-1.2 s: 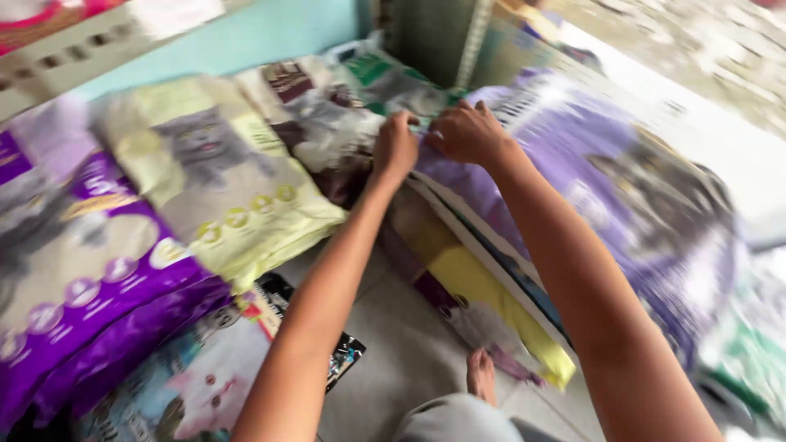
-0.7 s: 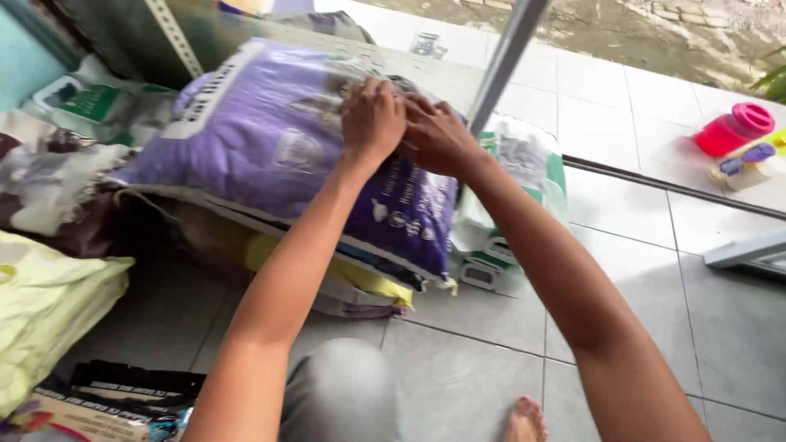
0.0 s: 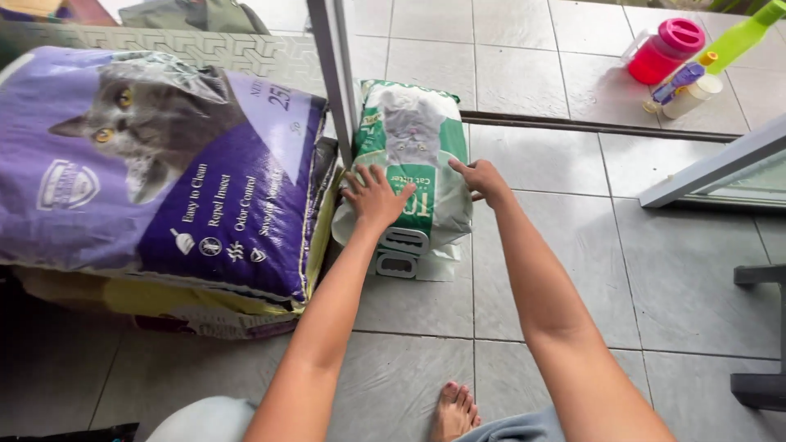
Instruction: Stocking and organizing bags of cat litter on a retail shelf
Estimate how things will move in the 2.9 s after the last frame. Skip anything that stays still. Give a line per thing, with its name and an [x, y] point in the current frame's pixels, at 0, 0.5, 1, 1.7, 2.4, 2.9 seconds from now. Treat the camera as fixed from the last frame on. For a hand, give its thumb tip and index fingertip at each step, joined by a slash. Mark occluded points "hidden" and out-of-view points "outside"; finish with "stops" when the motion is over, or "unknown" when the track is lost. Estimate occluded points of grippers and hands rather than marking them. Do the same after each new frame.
green and white cat litter bag: [413, 153] [412, 148] [449, 142] [432, 173] [448, 156] [501, 216]
left hand: [414, 187]/[373, 170] [433, 237]/[427, 181] [418, 178]/[442, 166] [476, 246]/[473, 243] [430, 170]/[425, 187] [494, 222]/[483, 203]
right hand: [447, 159]/[465, 172] [454, 153]/[470, 166] [483, 167]/[491, 179] [456, 143]/[462, 116] [497, 150]/[507, 150] [532, 215]/[539, 218]

